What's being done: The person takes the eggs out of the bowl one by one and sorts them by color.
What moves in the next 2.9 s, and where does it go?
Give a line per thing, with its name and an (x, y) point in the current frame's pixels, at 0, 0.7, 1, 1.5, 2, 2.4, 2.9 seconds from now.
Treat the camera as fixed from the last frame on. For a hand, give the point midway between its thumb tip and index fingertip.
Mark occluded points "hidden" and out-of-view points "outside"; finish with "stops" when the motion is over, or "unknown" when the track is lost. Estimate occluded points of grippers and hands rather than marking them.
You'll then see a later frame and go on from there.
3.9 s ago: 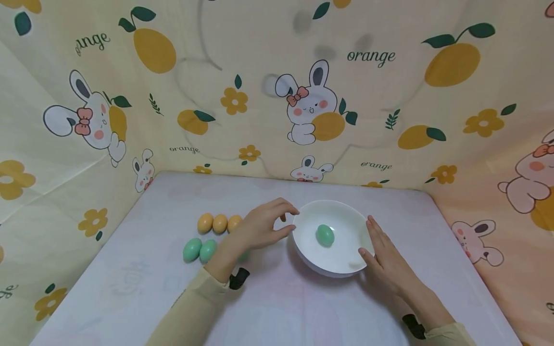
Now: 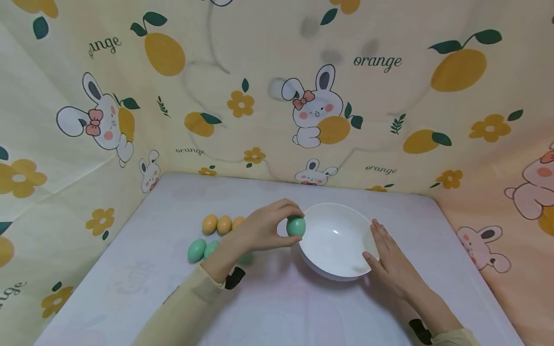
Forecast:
green egg: (295, 227) (256, 236) (244, 239) (232, 244) (229, 247) stops
left hand: (306, 229) (266, 239) (254, 241) (242, 245) (239, 248) stops

